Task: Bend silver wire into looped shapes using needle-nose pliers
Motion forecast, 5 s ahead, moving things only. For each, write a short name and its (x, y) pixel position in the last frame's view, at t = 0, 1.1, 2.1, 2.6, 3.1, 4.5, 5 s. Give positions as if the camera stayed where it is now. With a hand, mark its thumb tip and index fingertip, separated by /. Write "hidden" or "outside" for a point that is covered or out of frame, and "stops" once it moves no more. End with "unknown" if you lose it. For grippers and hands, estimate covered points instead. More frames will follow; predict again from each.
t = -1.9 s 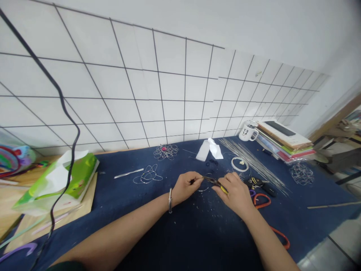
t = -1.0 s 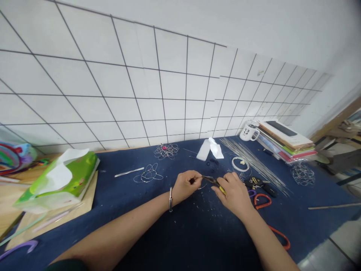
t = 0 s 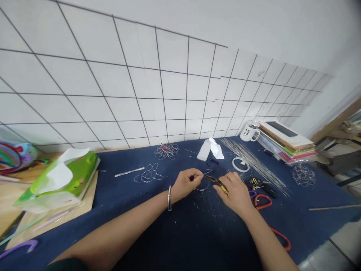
silver wire loop: (202, 182) (203, 186) (203, 184) (207, 189) (209, 189) (212, 190) (211, 191)
yellow-handled needle-nose pliers: (219, 183) (219, 184) (225, 177) (223, 180) (222, 180) (227, 179) (226, 179)
left hand: (202, 177)/(202, 179) (204, 178)/(204, 182) (204, 176)/(204, 181) (208, 182)/(207, 186) (210, 186)/(210, 187) (209, 185)/(211, 187) (209, 183)/(211, 186)

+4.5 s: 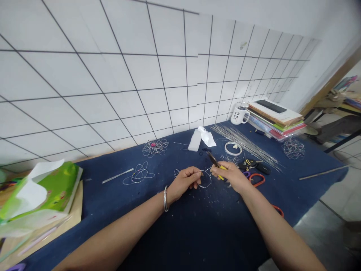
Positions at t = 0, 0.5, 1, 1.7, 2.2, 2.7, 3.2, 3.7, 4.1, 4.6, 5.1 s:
silver wire loop: (204, 178) (204, 180) (202, 189) (201, 191) (200, 193) (203, 189) (199, 174) (194, 175) (194, 179) (191, 181) (193, 177)
yellow-handled needle-nose pliers: (218, 165) (217, 165) (211, 169) (210, 169) (208, 170) (213, 167) (218, 163) (209, 170) (209, 170) (207, 173) (208, 170)
left hand: (201, 174)/(203, 176) (200, 172)/(203, 174) (204, 181)/(206, 184) (205, 180)/(206, 184) (206, 181)/(205, 186) (204, 179)/(206, 184) (195, 167)/(195, 169) (195, 167)/(195, 170) (197, 173)/(198, 175) (198, 176)/(199, 177) (194, 166)/(198, 171)
right hand: (214, 169)/(212, 170) (213, 169)/(212, 171) (208, 174)/(207, 177) (207, 173)/(206, 177) (206, 175)/(205, 177) (210, 171)/(208, 172) (214, 167)/(213, 168) (206, 175)/(206, 177) (206, 175)/(206, 176) (204, 177)/(204, 180) (204, 174)/(204, 176)

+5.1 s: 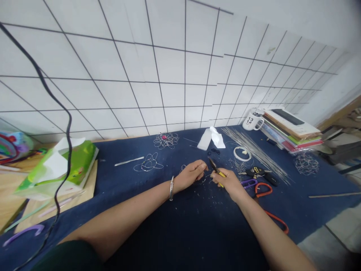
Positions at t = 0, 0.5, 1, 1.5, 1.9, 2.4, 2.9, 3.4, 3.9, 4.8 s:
silver wire loop: (201, 175) (215, 172) (216, 173) (212, 168) (213, 169) (213, 171) (212, 175) (211, 176) (210, 177) (206, 166)
yellow-handled needle-nose pliers: (217, 171) (230, 165) (230, 166) (231, 166) (228, 168) (226, 171) (224, 170) (224, 170) (225, 167) (220, 172)
left hand: (205, 165)/(208, 171) (208, 175)/(210, 164) (216, 186)/(219, 180) (207, 169)/(210, 171) (207, 170)/(209, 170) (207, 172)/(210, 171) (208, 173)/(211, 171) (208, 173)/(209, 174) (208, 172)/(208, 174) (203, 166)/(202, 166)
right hand: (213, 175)/(212, 177) (226, 167)/(224, 167) (226, 167)/(224, 169) (227, 168)/(224, 169) (227, 169)/(224, 166) (225, 172)/(222, 169) (223, 172)/(220, 168) (223, 171)/(220, 168) (224, 169)/(222, 171) (217, 174)/(215, 176)

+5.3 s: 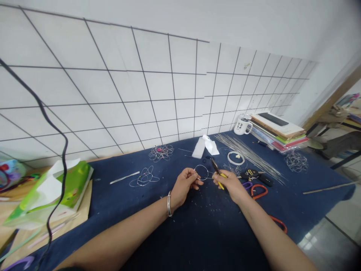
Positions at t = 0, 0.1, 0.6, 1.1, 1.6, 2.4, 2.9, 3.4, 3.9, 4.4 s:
silver wire loop: (201, 173) (202, 174) (204, 176) (204, 178) (206, 181) (201, 186) (201, 187) (203, 188) (203, 187) (205, 192)
left hand: (197, 174)/(197, 174) (198, 174)/(197, 174) (200, 175)/(199, 176) (198, 174)/(201, 174) (200, 177)/(204, 173) (201, 177)/(200, 178) (202, 179)/(205, 178) (203, 180)/(207, 179) (204, 182)/(206, 180) (204, 182)/(205, 184)

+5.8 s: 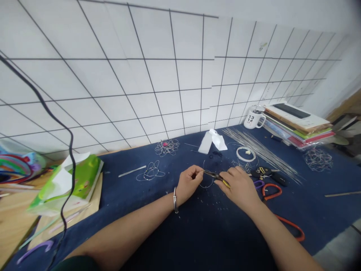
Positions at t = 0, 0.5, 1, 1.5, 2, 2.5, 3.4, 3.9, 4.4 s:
silver wire loop: (206, 179) (206, 180) (206, 181) (206, 181) (206, 179) (204, 176) (203, 174) (210, 184) (214, 187)
yellow-handled needle-nose pliers: (220, 178) (221, 178) (221, 179) (219, 179) (217, 179) (216, 179) (213, 180) (223, 170) (223, 172)
left hand: (202, 173)/(203, 175) (204, 175)/(204, 178) (204, 175)/(204, 177) (202, 172)/(203, 176) (204, 170)/(203, 178) (201, 168)/(204, 176) (199, 168)/(201, 174) (210, 175)/(210, 182) (211, 176)/(211, 183)
right hand: (219, 181)/(222, 178) (220, 180)/(225, 180) (221, 182)/(225, 181) (218, 182)/(223, 182) (219, 182)/(223, 182) (217, 183)/(221, 182) (211, 182)/(215, 184) (221, 173)/(218, 173) (221, 175)/(218, 178)

